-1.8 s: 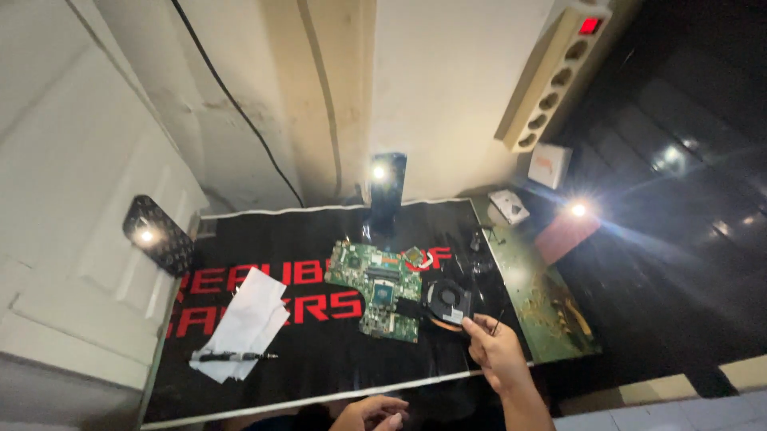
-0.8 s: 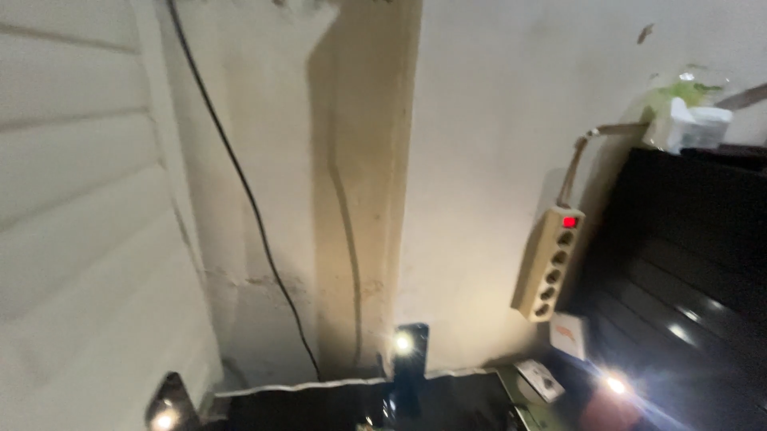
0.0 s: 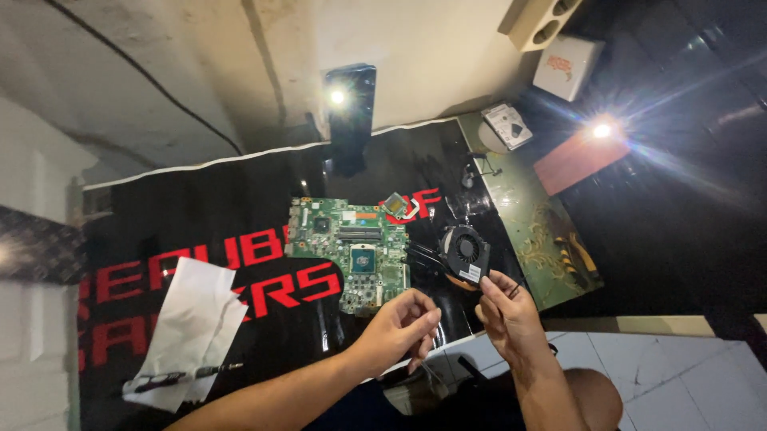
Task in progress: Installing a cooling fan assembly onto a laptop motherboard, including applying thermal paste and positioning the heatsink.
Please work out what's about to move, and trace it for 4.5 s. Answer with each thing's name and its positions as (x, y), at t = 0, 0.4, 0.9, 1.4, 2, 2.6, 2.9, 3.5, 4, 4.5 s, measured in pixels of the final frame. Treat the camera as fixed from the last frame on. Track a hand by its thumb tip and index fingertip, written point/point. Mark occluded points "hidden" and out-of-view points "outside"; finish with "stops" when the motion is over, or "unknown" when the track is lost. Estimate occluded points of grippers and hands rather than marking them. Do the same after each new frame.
black cooling fan with heatsink: (460, 255) (451, 277) (434, 286) (447, 296) (448, 334) (396, 299) (357, 290) (329, 275) stops
left hand: (434, 310)/(432, 311) (429, 319)/(429, 292) (420, 308)/(423, 306) (424, 310)/(430, 310) (423, 308)/(428, 322) (387, 278)/(382, 263) (357, 330)/(352, 247) (326, 314)/(322, 245) (325, 322)/(324, 248) (329, 321)/(323, 251)
right hand: (486, 281)/(485, 275) (465, 313)/(463, 312) (478, 320)/(481, 301) (473, 296)/(460, 272) (482, 323)/(436, 292) (423, 326)/(399, 261) (381, 311)/(362, 251) (445, 269)/(457, 276) (449, 261)/(454, 271) (448, 260)/(454, 272)

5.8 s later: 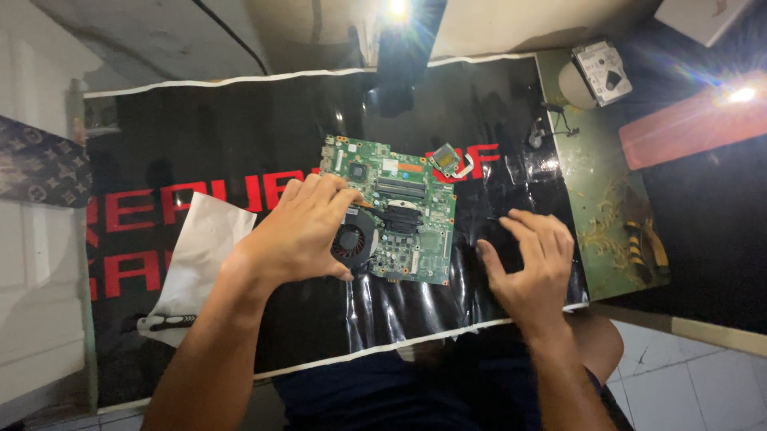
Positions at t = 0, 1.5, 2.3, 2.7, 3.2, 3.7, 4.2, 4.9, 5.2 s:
right hand: (478, 239)/(502, 220) (376, 255)/(378, 255) (378, 254)/(380, 256) (384, 257)/(382, 251) (385, 257)/(384, 255) (395, 258)/(392, 249) (379, 278)/(377, 275) (379, 264)/(376, 260) (390, 256)/(388, 241)

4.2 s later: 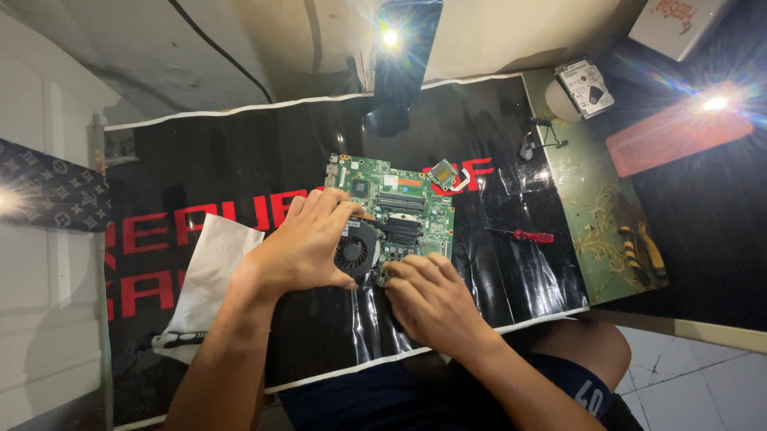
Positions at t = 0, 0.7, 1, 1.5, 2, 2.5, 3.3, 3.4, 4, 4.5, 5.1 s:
black cooling fan with heatsink: (360, 244) (361, 246) (361, 246) (362, 245) (359, 245) (363, 246) (361, 250) (361, 250) (361, 250) (362, 249) (388, 238)
left hand: (356, 292)/(359, 210) (353, 291)/(358, 210) (355, 292)/(360, 209) (355, 291)/(354, 209) (350, 295)/(359, 209) (351, 292)/(364, 213) (350, 292)/(364, 216) (348, 293)/(364, 217) (348, 295)/(363, 217) (351, 295)/(371, 219) (397, 252)/(403, 218)
right hand: (385, 288)/(384, 285) (385, 274)/(382, 271) (395, 266)/(392, 252) (384, 270)/(387, 266) (387, 266)/(391, 263) (478, 416)/(475, 408) (468, 384)/(474, 393) (470, 379)/(477, 387) (472, 374)/(470, 374) (468, 372)/(472, 379) (510, 354)/(512, 359)

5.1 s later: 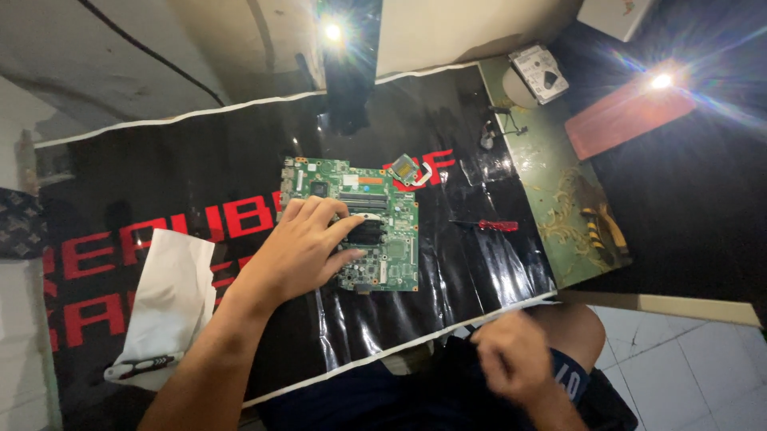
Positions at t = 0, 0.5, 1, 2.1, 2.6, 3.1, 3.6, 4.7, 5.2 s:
black cooling fan with heatsink: (349, 238) (358, 233) (363, 232) (368, 232) (369, 230) (313, 247) stops
small red screwdriver: (490, 225) (481, 218) (458, 223) (406, 199) (399, 207) hidden hidden hidden (266, 391)
yellow and black pliers: (602, 225) (602, 225) (602, 225) (602, 225) (602, 225) (604, 222) (527, 217) (116, 325) (131, 305)
black and white precision screwdriver: (146, 365) (146, 365) (146, 365) (146, 365) (146, 365) (146, 365) (146, 365) (156, 362) (224, 371)
left hand: (358, 251)/(362, 217) (359, 247)/(362, 216) (366, 254)/(371, 215) (363, 243)/(367, 223) (369, 246)/(379, 220) (372, 240)/(386, 209) (334, 209)/(338, 199) (110, 313)/(125, 329) (115, 302)/(118, 311)
right hand: (480, 342)/(482, 347) (484, 221)/(488, 213) (442, 224)/(444, 217) (409, 203)/(418, 169) (404, 211)/(398, 188) (591, 235)/(621, 218) (537, 216)/(523, 216) (199, 344)/(198, 350) (254, 376)/(240, 363)

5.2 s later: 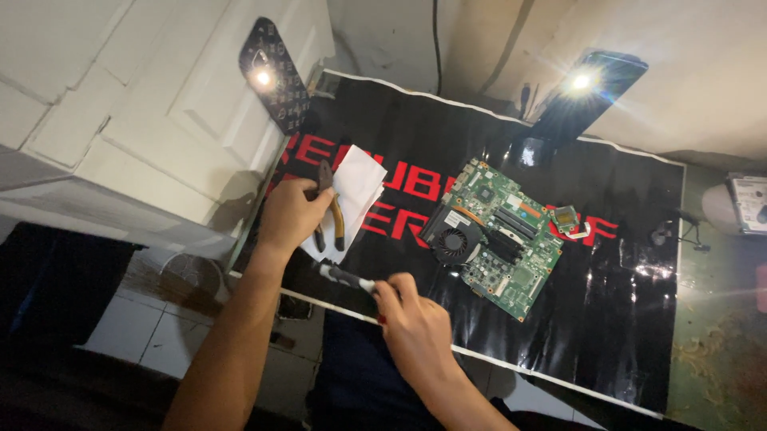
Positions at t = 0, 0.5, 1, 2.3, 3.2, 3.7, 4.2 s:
black cooling fan with heatsink: (461, 238) (461, 238) (461, 238) (461, 238) (469, 255) stops
small red screwdriver: (381, 318) (607, 385) (673, 371) (703, 335) stops
black and white precision screwdriver: (364, 284) (570, 318) (647, 330) (631, 322) (641, 284) (605, 287) (599, 290)
left hand: (329, 194)/(322, 202) (322, 181)/(309, 169) (518, 209)/(526, 196) (511, 190)/(520, 181) (494, 251)/(504, 227) (497, 253)/(500, 232) (497, 249)/(502, 234)
right hand: (382, 302)/(381, 285) (574, 358)/(584, 351) (642, 353)/(664, 353) (725, 386)/(733, 378) (639, 284)/outside (622, 282)/(674, 270) (620, 281)/(669, 269)

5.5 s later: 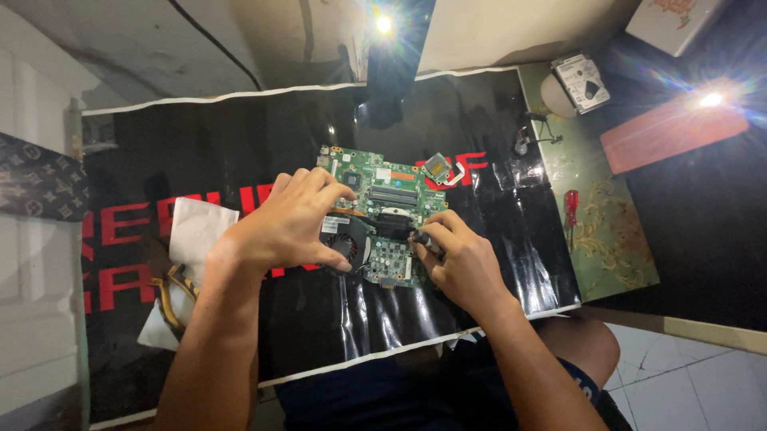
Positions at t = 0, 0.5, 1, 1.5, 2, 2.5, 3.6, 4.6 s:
black cooling fan with heatsink: (351, 241) (349, 241) (349, 242) (348, 243) (382, 235) (360, 253) stops
black and white precision screwdriver: (427, 242) (424, 242) (426, 241) (424, 241) (507, 213) (458, 208) (446, 200) (433, 206)
left hand: (345, 268)/(346, 197) (319, 210)/(312, 197) (317, 214)/(316, 198) (322, 219)/(314, 209) (389, 237)/(393, 217) stops
right hand: (416, 245)/(418, 237) (416, 245)/(418, 239) (416, 245)/(420, 240) (415, 243)/(420, 238) (486, 228)/(499, 187) (451, 212)/(482, 167) (437, 205)/(441, 171) (436, 211)/(448, 200)

